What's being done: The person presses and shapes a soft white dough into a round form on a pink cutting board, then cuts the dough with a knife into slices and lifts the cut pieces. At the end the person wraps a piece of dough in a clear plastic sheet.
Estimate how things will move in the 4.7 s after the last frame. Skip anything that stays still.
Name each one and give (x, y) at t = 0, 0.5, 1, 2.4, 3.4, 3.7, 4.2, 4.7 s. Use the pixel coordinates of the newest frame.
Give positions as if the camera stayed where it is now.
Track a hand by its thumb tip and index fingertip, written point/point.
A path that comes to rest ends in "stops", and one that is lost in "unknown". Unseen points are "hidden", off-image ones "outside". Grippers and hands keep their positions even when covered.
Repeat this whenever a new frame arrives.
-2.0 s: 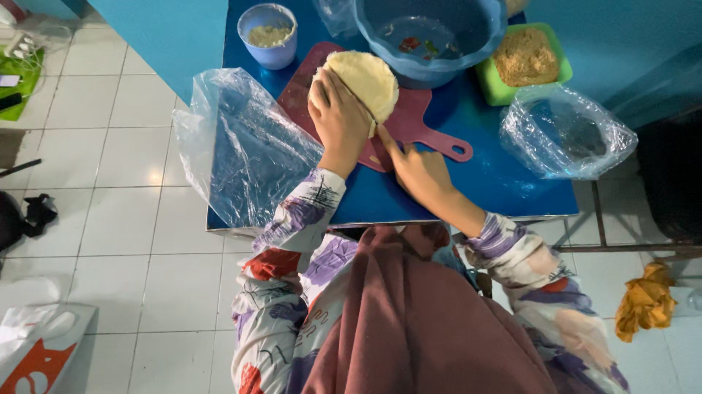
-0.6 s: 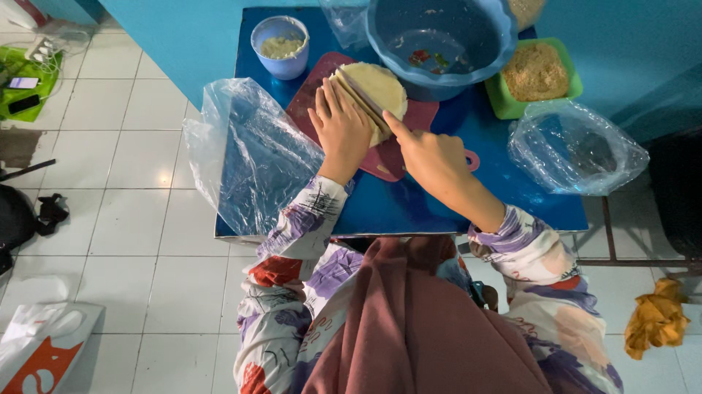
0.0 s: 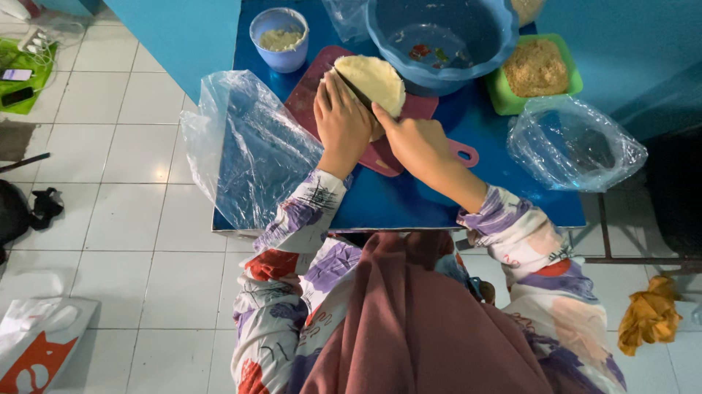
knife with purple handle: (370, 107) (367, 107) (381, 123) (356, 97) (389, 135) (414, 155) (382, 97) (376, 95)
half-round stack of pale dough sheets: (354, 112) (354, 112) (354, 112) (354, 112) (354, 112) (352, 113) (343, 110) (334, 113)
left hand: (359, 102)/(334, 74) (358, 100)/(332, 72) (356, 100)/(331, 70) (360, 107)/(335, 75) (355, 99)/(331, 72) (348, 95)/(324, 69) (333, 103)/(336, 93) (326, 99)/(326, 93)
right hand: (396, 131)/(376, 102) (397, 135)/(375, 100) (425, 166)/(396, 128) (382, 124)/(363, 94) (438, 178)/(407, 142) (471, 189)/(432, 156) (401, 121)/(391, 96) (399, 128)/(390, 99)

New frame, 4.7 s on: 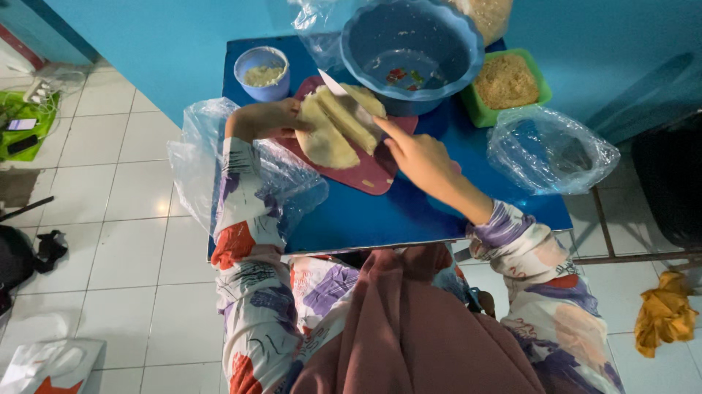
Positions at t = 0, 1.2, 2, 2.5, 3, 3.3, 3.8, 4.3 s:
knife with purple handle: (363, 116) (343, 127) (343, 126) (349, 131) (358, 145) (336, 133) (329, 126) (335, 133)
half-round stack of pale dough sheets: (324, 137) (327, 139) (326, 138) (326, 138) (308, 148) (311, 147) (317, 146) (317, 146)
left hand: (316, 124)/(316, 118) (321, 117)/(318, 111) (318, 114)/(308, 110) (318, 117)/(315, 113) (296, 121)/(302, 120) (298, 123)/(303, 119) (305, 118)/(308, 115) (302, 125)/(306, 127)
right hand: (388, 146)/(377, 118) (380, 159)/(355, 127) (381, 156)/(354, 126) (382, 162)/(356, 135) (406, 177)/(376, 148) (378, 165)/(349, 133) (360, 151)/(338, 125) (372, 161)/(348, 133)

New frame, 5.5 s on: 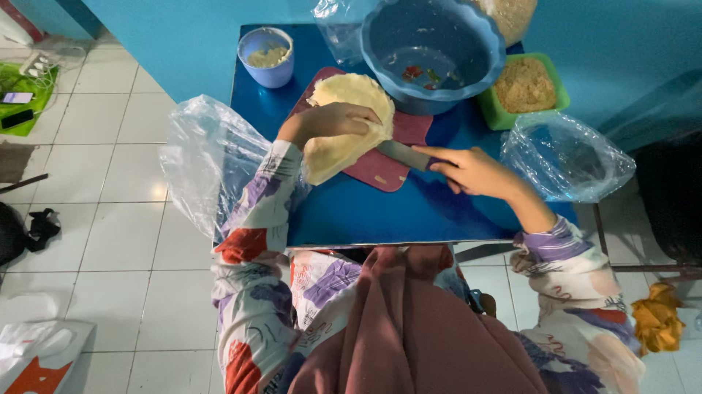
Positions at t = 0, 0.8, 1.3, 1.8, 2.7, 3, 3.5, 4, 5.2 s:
knife with purple handle: (415, 159) (430, 165) (428, 167) (433, 168) (446, 158) (439, 155) (456, 148) stops
half-round stack of pale dough sheets: (353, 94) (357, 98) (361, 99) (360, 101) (331, 94) stops
crumpled clear plastic bag: (567, 156) (567, 156) (567, 156) (567, 156) (567, 156) (569, 154) (594, 155) hidden hidden
left hand: (360, 132)/(374, 130) (343, 73)/(340, 93) (358, 66)/(348, 83) (360, 72)/(349, 82) (311, 87)/(288, 93) (309, 84)/(286, 87) (311, 84)/(292, 88) (314, 83)/(299, 85) (298, 76)/(298, 81)
right hand: (432, 169)/(413, 148) (453, 179)/(429, 156) (455, 180)/(433, 157) (462, 182)/(440, 159) (480, 175)/(477, 176) (468, 169)/(467, 176) (376, 112)/(367, 96) (370, 101)/(358, 97) (358, 83)/(360, 64)

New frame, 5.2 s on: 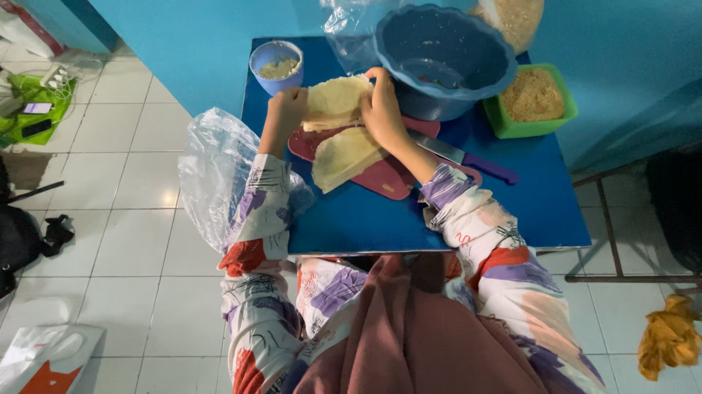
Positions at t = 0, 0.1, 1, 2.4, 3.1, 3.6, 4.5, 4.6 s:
knife with purple handle: (454, 154) (454, 154) (454, 154) (454, 154) (454, 154) (441, 148) (446, 154) (450, 155)
half-round stack of pale dough sheets: (347, 155) (347, 155) (347, 155) (356, 149) (365, 146) (360, 155) (370, 150) (371, 152)
large clear plastic sheet: (227, 175) (227, 175) (227, 175) (228, 181) (339, 110) (426, 54) stops
left hand: (306, 86)/(307, 91) (304, 89)/(308, 89) (324, 102)/(312, 85) (362, 168)/(342, 127) (374, 166)/(351, 124) (344, 139)/(348, 126) (377, 168)/(396, 131) (379, 174)/(385, 126)
right hand: (365, 93)/(368, 74) (366, 95)/(368, 75) (407, 139)/(397, 117) (274, 194)/(252, 173) unknown

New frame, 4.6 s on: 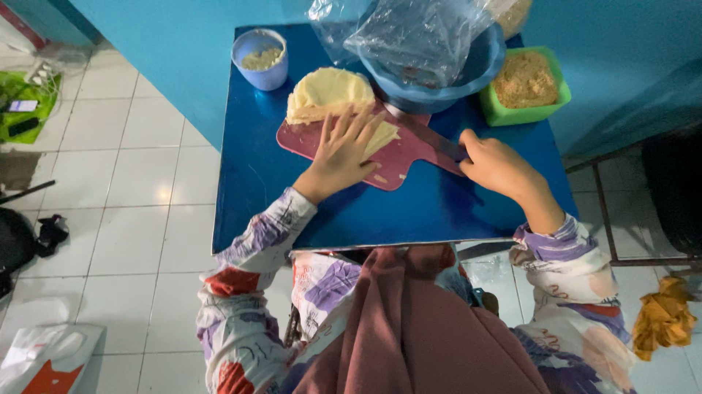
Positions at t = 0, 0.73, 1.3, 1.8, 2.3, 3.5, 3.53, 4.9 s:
knife with purple handle: (443, 143) (378, 159) (373, 168) (391, 156) (417, 130) (412, 136) (412, 136) (389, 137)
left hand: (373, 164)/(378, 115) (335, 145)/(337, 126) (345, 147)/(336, 123) (349, 146)/(353, 118) (371, 139)/(367, 103) (369, 114)/(367, 109) (370, 115)/(368, 110) (340, 129)/(347, 111)
right hand: (464, 161)/(468, 145) (420, 206)/(400, 166) (411, 216)/(389, 174) (427, 207)/(409, 164) (447, 182)/(438, 142) (444, 182)/(432, 144) (444, 182)/(432, 144) (425, 186)/(412, 148)

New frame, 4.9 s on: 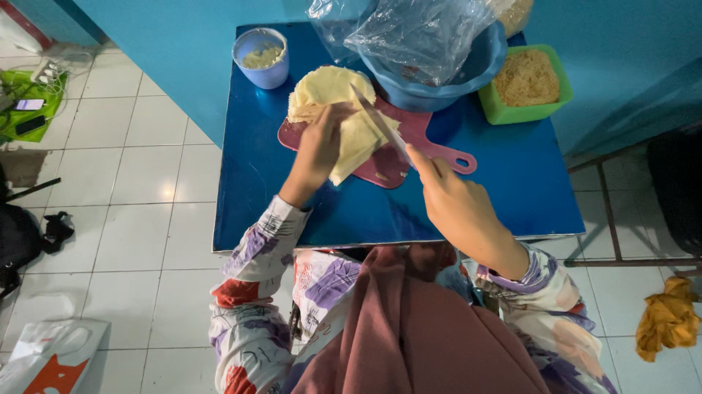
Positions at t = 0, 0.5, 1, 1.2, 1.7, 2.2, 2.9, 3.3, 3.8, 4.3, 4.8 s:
knife with purple handle: (392, 136) (377, 153) (373, 165) (372, 169) (373, 161) (373, 162) (353, 138) (355, 132) (359, 134) (366, 151) (374, 147)
half-round stack of pale dough sheets: (358, 140) (362, 139) (360, 138) (359, 140) (361, 139) (362, 137) (356, 123) (361, 125) (364, 127) (366, 132) (368, 131)
left hand: (342, 128)/(350, 109) (348, 140)/(338, 115) (346, 143)/(336, 118) (341, 139)/(337, 118) (348, 140)/(336, 120) (351, 143)/(335, 120) (354, 144)/(338, 126) (355, 153)/(339, 127) (358, 143)/(344, 132) (362, 147)/(346, 133) (359, 141)/(345, 136)
right hand: (427, 184)/(414, 146) (414, 200)/(394, 161) (406, 210)/(384, 171) (407, 211)/(384, 172) (411, 206)/(387, 167) (409, 209)/(387, 169) (378, 151)/(382, 149) (377, 154)/(374, 146) (384, 152)/(376, 140) (401, 181)/(378, 147) (413, 177)/(388, 150)

